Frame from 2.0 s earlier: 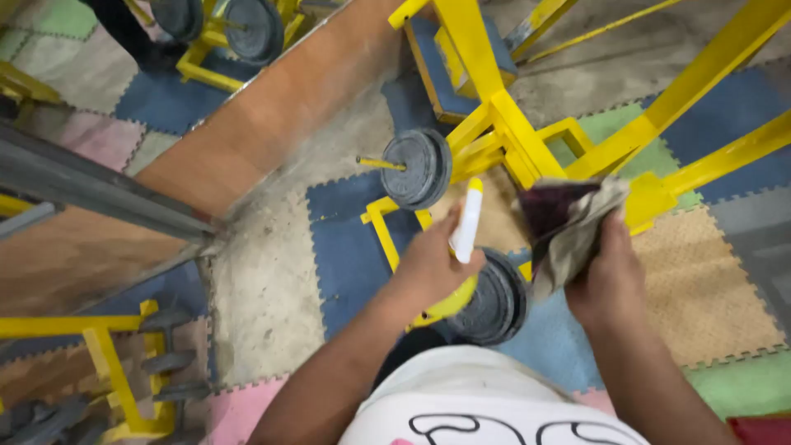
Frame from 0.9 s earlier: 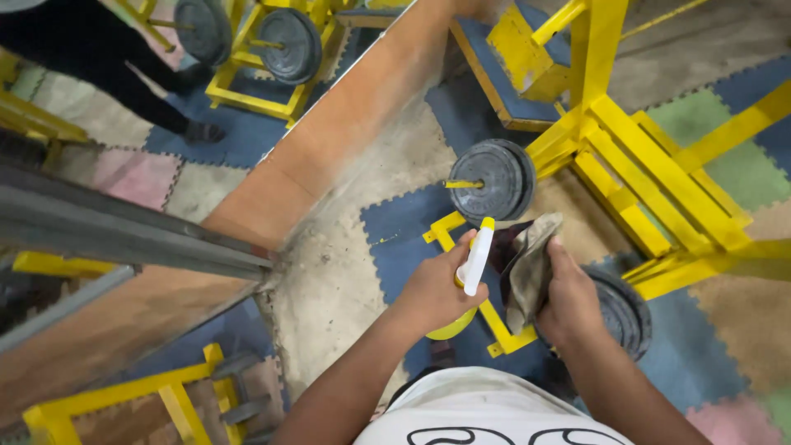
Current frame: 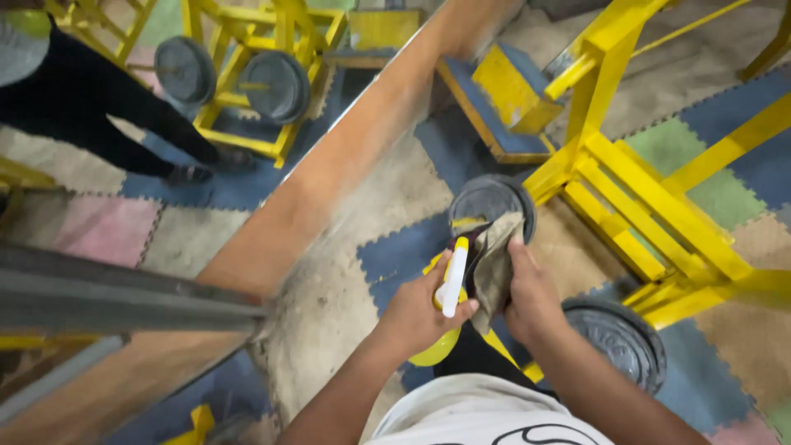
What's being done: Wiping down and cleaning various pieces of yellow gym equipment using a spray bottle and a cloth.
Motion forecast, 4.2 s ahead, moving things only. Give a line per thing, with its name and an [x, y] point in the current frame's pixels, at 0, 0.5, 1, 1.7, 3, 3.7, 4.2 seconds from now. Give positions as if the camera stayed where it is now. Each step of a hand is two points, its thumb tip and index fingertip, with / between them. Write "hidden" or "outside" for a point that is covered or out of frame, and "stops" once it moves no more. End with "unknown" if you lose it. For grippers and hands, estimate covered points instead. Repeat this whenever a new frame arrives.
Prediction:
yellow spray bottle with white trigger head: [447, 303] [511, 237] [544, 190] [465, 83] [454, 53] [475, 55] [483, 52]
grey and maroon cloth: [492, 262] [553, 197] [638, 155] [587, 64] [511, 166] [524, 129] [534, 102]
left hand: [475, 308]/[445, 252] [547, 243]/[512, 192] [580, 193]/[560, 147] [484, 87]/[505, 60] [459, 63]/[490, 30] [480, 61]/[522, 33] [483, 56]/[519, 51]
right hand: [518, 240]/[493, 234] [589, 175]/[559, 170] [690, 146]/[663, 139] [573, 75]/[600, 49] [520, 156]/[548, 162] [535, 118]/[562, 127] [545, 90]/[581, 99]

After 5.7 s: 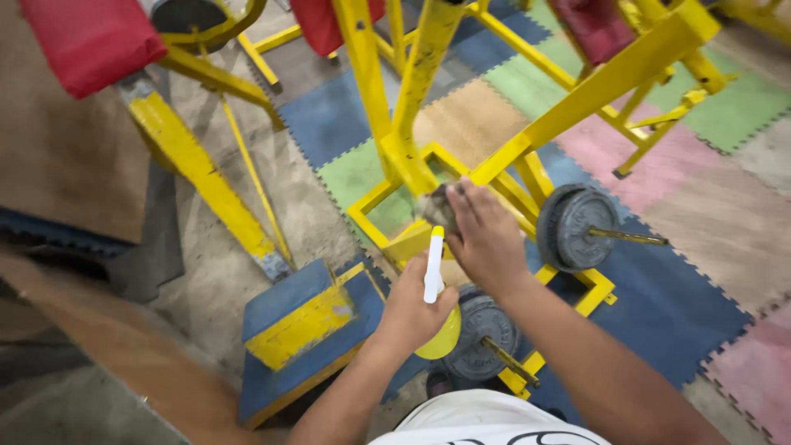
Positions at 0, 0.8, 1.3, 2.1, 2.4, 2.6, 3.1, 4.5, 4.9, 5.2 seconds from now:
yellow spray bottle with white trigger head: [434, 294] [432, 297] [402, 271] [390, 276] [395, 275] [395, 278] [399, 276] [387, 262] [390, 269] [382, 247]
grey and maroon cloth: [441, 208] [450, 231] [455, 234] [450, 230] [461, 251] [495, 283] [485, 276] [503, 216] [447, 236] [415, 194]
left hand: [453, 290]/[434, 251] [448, 293]/[432, 259] [417, 272]/[417, 231] [406, 279]/[418, 237] [411, 277]/[423, 238] [413, 281]/[425, 243] [413, 282]/[432, 238] [400, 270]/[420, 228] [396, 282]/[425, 212] [406, 248]/[404, 196]
right hand: [447, 235]/[452, 190] [457, 257]/[459, 219] [447, 261]/[471, 222] [449, 239]/[471, 221] [450, 271]/[470, 243] [485, 305]/[503, 280] [473, 283]/[505, 262] [506, 198]/[518, 195] [481, 223]/[454, 204] [456, 262]/[466, 248]

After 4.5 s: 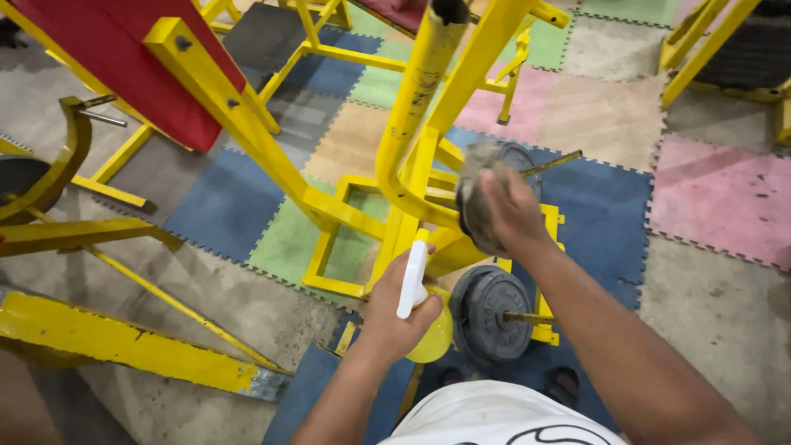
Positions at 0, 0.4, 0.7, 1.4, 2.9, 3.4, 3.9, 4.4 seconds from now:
yellow spray bottle with white trigger head: [419, 299] [434, 303] [412, 287] [489, 285] [516, 284] [514, 278] [514, 257] [517, 258]
grey and maroon cloth: [482, 195] [459, 240] [412, 219] [420, 228] [445, 65] [440, 100] [414, 198] [419, 195]
left hand: [436, 298]/[428, 248] [450, 311]/[429, 231] [435, 273]/[403, 227] [424, 301]/[419, 231] [398, 78]/[414, 36] [463, 119]/[410, 85] [428, 189]/[382, 184] [452, 213]/[421, 190]
right hand: [478, 178]/[481, 171] [485, 209]/[445, 208] [479, 258]/[473, 241] [478, 303]/[479, 253] [498, 282]/[480, 246] [501, 273]/[485, 232] [506, 253]/[495, 218] [509, 256]/[503, 214]

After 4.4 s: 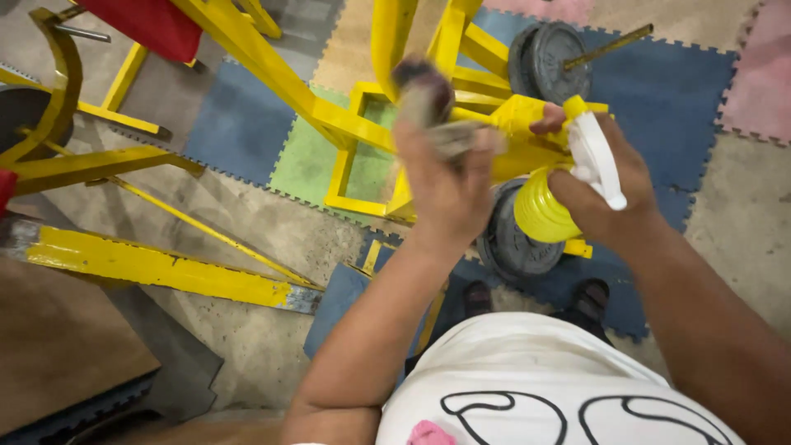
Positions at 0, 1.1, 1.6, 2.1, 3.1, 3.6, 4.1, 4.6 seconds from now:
yellow spray bottle with white trigger head: [572, 180] [560, 257] [553, 265] [559, 260] [571, 284] [563, 260] [529, 263] [531, 264]
grey and maroon cloth: [433, 109] [485, 199] [441, 216] [478, 235] [453, 221] [460, 216] [453, 176] [432, 204]
left hand: [481, 130]/[436, 99] [448, 166]/[469, 155] [414, 194]/[430, 182] [431, 198]/[459, 183] [417, 175]/[440, 160] [429, 173]/[451, 170] [426, 173]/[453, 157] [420, 179]/[428, 177]
right hand: [560, 177]/[555, 119] [536, 259]/[530, 217] [540, 275]/[523, 230] [545, 265]/[536, 227] [557, 291]/[544, 246] [551, 273]/[531, 222] [520, 274]/[498, 234] [526, 278]/[507, 235]

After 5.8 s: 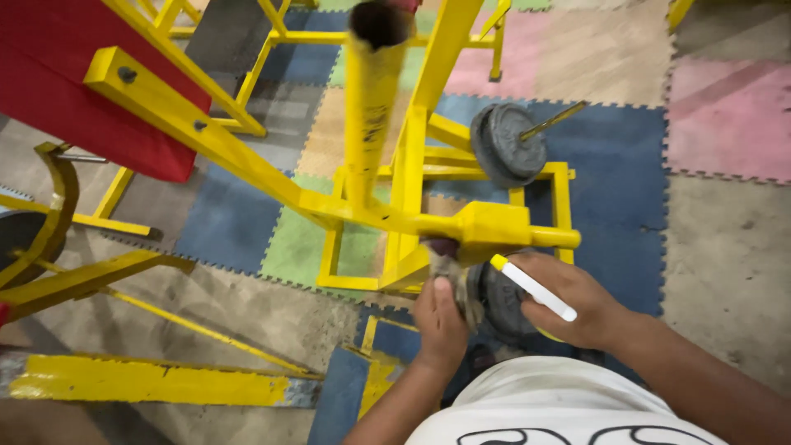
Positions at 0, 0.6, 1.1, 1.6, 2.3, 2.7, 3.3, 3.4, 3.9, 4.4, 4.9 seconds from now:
yellow spray bottle with white trigger head: [539, 295] [561, 309] [553, 310] [554, 305] [546, 311] [546, 310] [514, 301] [514, 293] [524, 307] [525, 319] [511, 314]
grey and maroon cloth: [451, 272] [418, 248] [455, 220] [439, 233] [376, 142] [380, 137] [421, 214] [443, 228] [342, 218] [392, 88] [390, 196]
left hand: [446, 284]/[457, 288] [482, 241]/[456, 204] [479, 205]/[459, 220] [482, 268]/[477, 257] [415, 169]/[317, 123] [406, 143]/[376, 106] [380, 205]/[410, 189] [398, 216]/[423, 215] [285, 223]/[319, 175] [415, 119]/[338, 78] [398, 186]/[355, 170]
right hand: [527, 307]/[511, 265] [544, 305]/[529, 270] [534, 312]/[520, 269] [536, 297]/[526, 256] [526, 304]/[509, 258] [529, 312]/[501, 270] [497, 304]/[478, 261] [499, 298]/[481, 252] [507, 300]/[477, 272] [511, 316]/[483, 277] [499, 312]/[476, 271]

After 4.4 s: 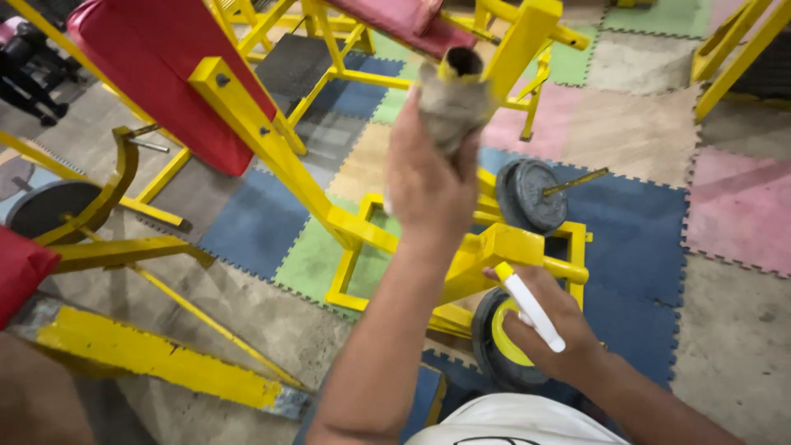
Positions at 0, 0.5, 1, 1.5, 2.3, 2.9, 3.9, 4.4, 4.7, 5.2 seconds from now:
yellow spray bottle with white trigger head: [525, 318] [513, 321] [501, 314] [522, 310] [547, 327] [547, 326] [583, 342] [612, 336] [621, 344] [577, 319]
grey and maroon cloth: [452, 109] [424, 207] [451, 228] [470, 225] [432, 222] [459, 236] [496, 236] [446, 238] [438, 244] [445, 237]
left hand: [463, 136]/[419, 94] [432, 199]/[399, 181] [449, 213]/[426, 211] [478, 233]/[450, 202] [509, 226]/[489, 224] [511, 270]/[520, 240] [524, 202]/[497, 215] [502, 225]/[489, 221] [492, 227]/[478, 221] [498, 247]/[484, 233]
right hand: [513, 316]/[494, 275] [503, 318]/[487, 278] [491, 315]/[476, 275] [508, 306]/[506, 267] [534, 321]/[539, 279] [535, 319]/[537, 280] [567, 335]/[560, 294] [595, 332]/[578, 292] [601, 340]/[582, 301] [561, 318]/[544, 280]

